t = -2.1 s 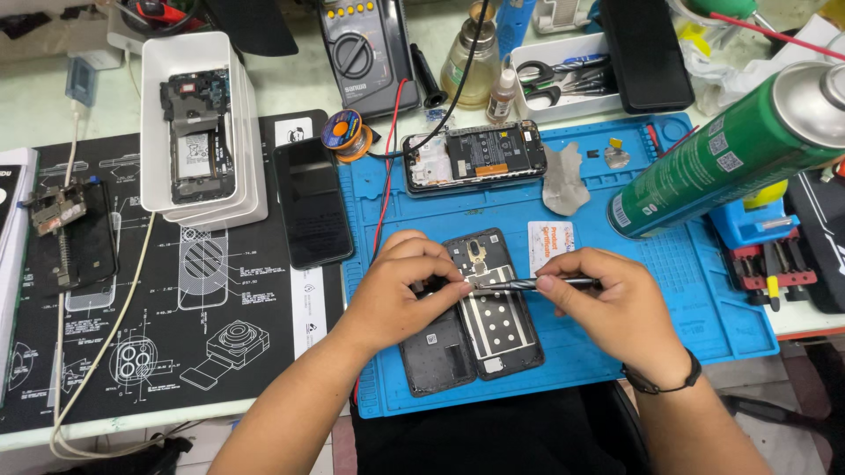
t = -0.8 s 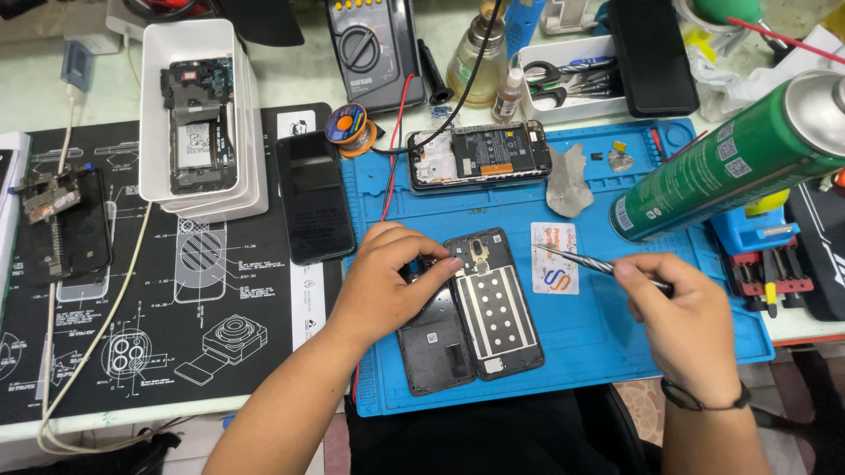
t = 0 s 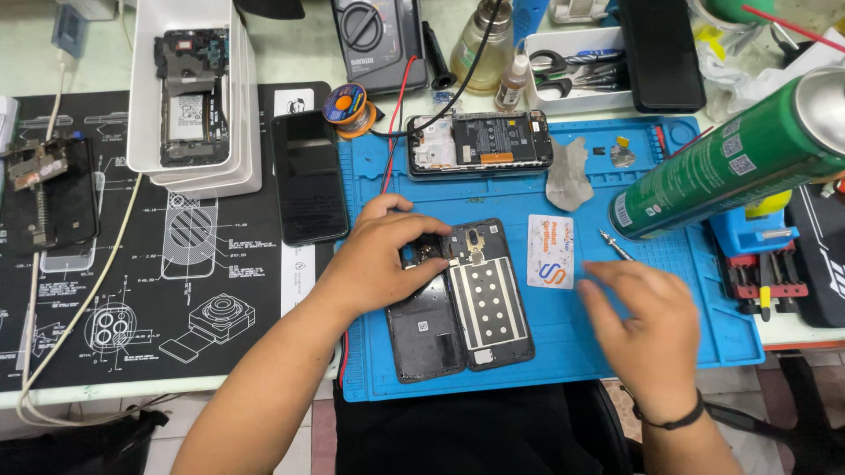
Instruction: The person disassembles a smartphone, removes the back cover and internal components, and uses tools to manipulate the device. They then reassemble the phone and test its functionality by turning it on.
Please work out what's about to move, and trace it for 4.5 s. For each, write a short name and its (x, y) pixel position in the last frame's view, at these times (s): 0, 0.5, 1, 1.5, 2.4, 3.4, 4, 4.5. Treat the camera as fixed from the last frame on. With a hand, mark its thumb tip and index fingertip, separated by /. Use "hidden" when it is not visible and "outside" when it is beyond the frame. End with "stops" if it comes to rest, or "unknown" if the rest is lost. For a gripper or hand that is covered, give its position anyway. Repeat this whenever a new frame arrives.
blue-edged smartphone with cracked screen: (488, 294) (484, 304) (484, 304) (482, 305) (472, 290) (476, 301) (478, 307) (484, 311)
left hand: (441, 268)/(447, 233) (435, 274)/(440, 232) (434, 271)/(439, 229) (434, 271)/(437, 231) (432, 268)/(437, 234) (432, 270)/(437, 236) (406, 248)/(396, 209) (412, 405)/(368, 314)
right hand: (586, 289)/(593, 273) (459, 276)/(456, 263) (455, 273)/(460, 262) (455, 267)/(457, 256) (432, 307)/(428, 300) (462, 268)/(457, 264) (451, 263)/(446, 246) (413, 267)/(422, 244)

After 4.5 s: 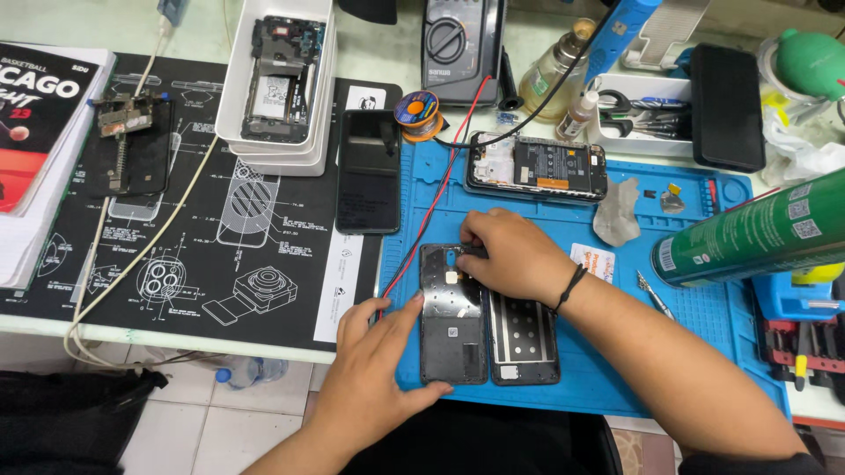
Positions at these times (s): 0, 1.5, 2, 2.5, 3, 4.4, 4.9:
silver precision screwdriver: (661, 305) (661, 305) (661, 305) (661, 305) (663, 301) (551, 332) (594, 313)
dark phone back cover: (453, 314) (426, 281) (437, 267) stops
left hand: (444, 390)/(418, 296) (419, 351)/(381, 300) (419, 351)/(380, 304) (425, 317)/(400, 319) (427, 336)/(405, 294) (516, 332)/(514, 315) (479, 300)/(479, 286)
right hand: (460, 261)/(471, 242) (470, 238)/(466, 222) (472, 240)/(468, 218) (685, 328)/(710, 308) (665, 321)/(676, 311) (558, 343)/(551, 318) (597, 327)/(596, 306)

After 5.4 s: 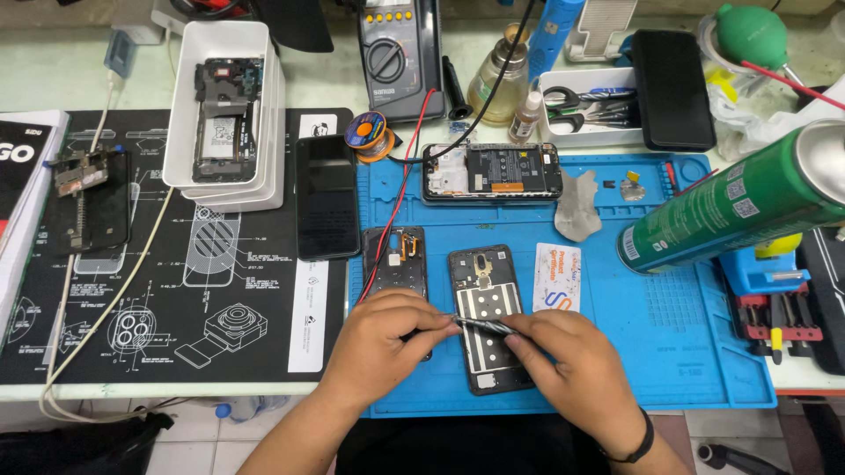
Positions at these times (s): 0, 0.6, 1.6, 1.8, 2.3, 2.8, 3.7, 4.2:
silver precision screwdriver: (504, 330) (615, 313) (637, 319) stops
blue-edged smartphone with cracked screen: (491, 317) (491, 317) (481, 317) (489, 325) (496, 377) (488, 349) (487, 341) (489, 339)
green spray can: (737, 202) (737, 202) (737, 202) (737, 202) (737, 202) (737, 202) outside (834, 57)
left hand: (453, 334)/(444, 324) (447, 336)/(411, 334) (445, 350)/(429, 340) (437, 345)/(423, 333) (435, 350)/(479, 347) (477, 366)/(478, 334) (478, 359)/(476, 325) (480, 354)/(476, 324)
right hand: (512, 343)/(509, 321) (616, 326)/(626, 308) (471, 347)/(515, 296) (492, 332)/(497, 317) (538, 412)/(522, 391) (767, 257)/outside outside (811, 67)/outside

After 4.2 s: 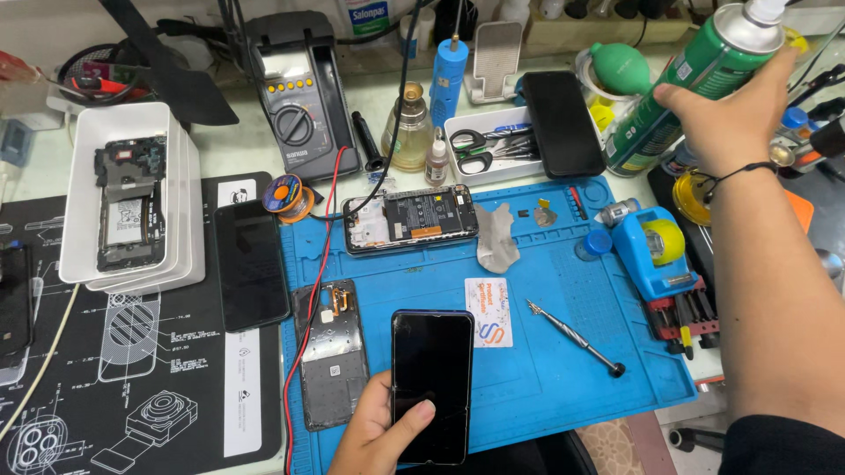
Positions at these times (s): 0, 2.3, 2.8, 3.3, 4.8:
blue-edged smartphone with cracked screen: (432, 385) hidden (430, 362) (419, 378) (403, 398)
opened phone with exposed battery and orange label: (409, 219) (409, 219) (409, 219) (374, 226) (391, 211)
right hand: (669, 101)/(752, 57) outside outside (401, 269)/(382, 193) (404, 237)/(378, 189)

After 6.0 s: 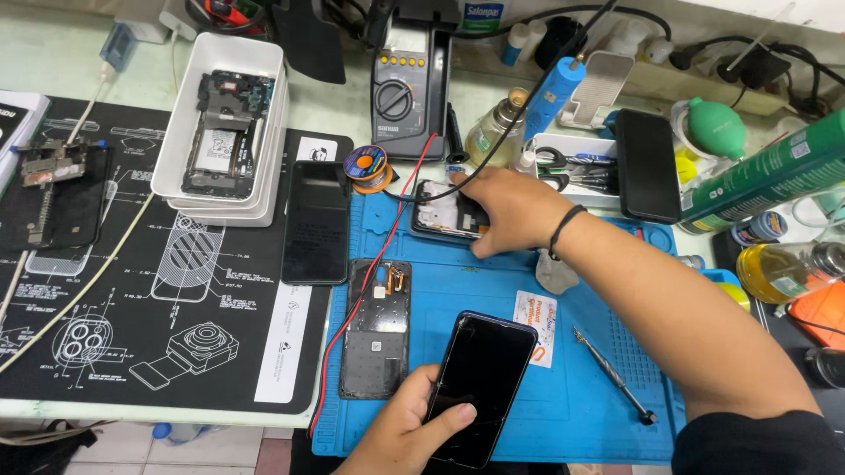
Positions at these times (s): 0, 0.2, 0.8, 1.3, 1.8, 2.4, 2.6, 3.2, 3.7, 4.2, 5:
blue-edged smartphone with cracked screen: (478, 389) (479, 387) (476, 388) (467, 388) (467, 387) (468, 384) (468, 380) (456, 324) (456, 309) (464, 309) (479, 322)
thin grey metal pry tool: (556, 272) (556, 272) (554, 256) hidden hidden hidden hidden (632, 253) stops
left hand: (468, 408)/(471, 376) (469, 407)/(471, 375) (467, 408)/(469, 373) (462, 406)/(460, 370) (462, 404)/(459, 370) (462, 403)/(459, 371) (460, 401)/(458, 367) (466, 345)/(460, 296) (472, 343)/(456, 290) (483, 344)/(457, 301) (496, 357)/(474, 315)
right hand: (479, 251)/(454, 173) (472, 245)/(446, 169) (572, 277)/(552, 256) (625, 250)/(621, 238) (565, 246)/(562, 239) (558, 230)/(562, 222) (584, 261)/(590, 253) (596, 324)/(590, 309) (591, 331)/(586, 308) (566, 359)/(564, 326) (519, 396)/(526, 344)

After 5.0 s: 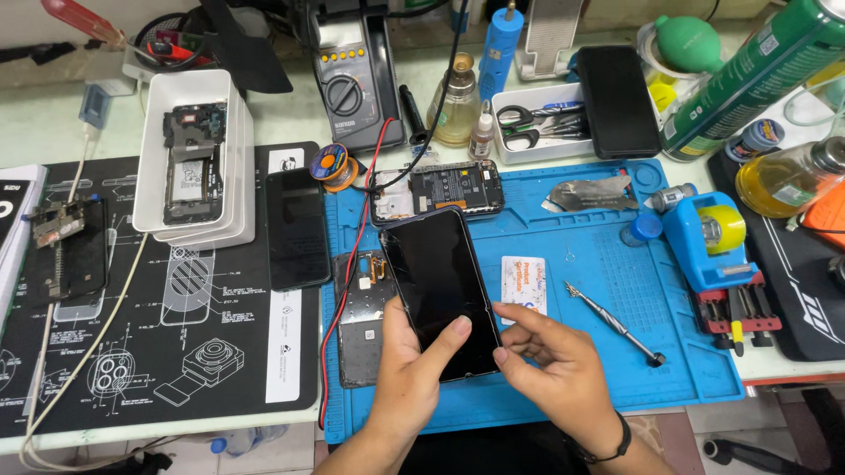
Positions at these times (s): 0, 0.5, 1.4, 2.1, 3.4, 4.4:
blue-edged smartphone with cracked screen: (444, 294) (443, 295) (454, 294) (446, 314) (449, 339) (452, 340)
left hand: (459, 324)/(438, 289) (462, 324)/(437, 287) (455, 329)/(440, 287) (469, 357)/(423, 269) (450, 365)/(413, 282) (440, 344)/(426, 288)
right hand: (498, 358)/(497, 307) (497, 357)/(494, 307) (476, 384)/(477, 296) (478, 369)/(471, 306) (464, 383)/(501, 301) (487, 396)/(527, 359)

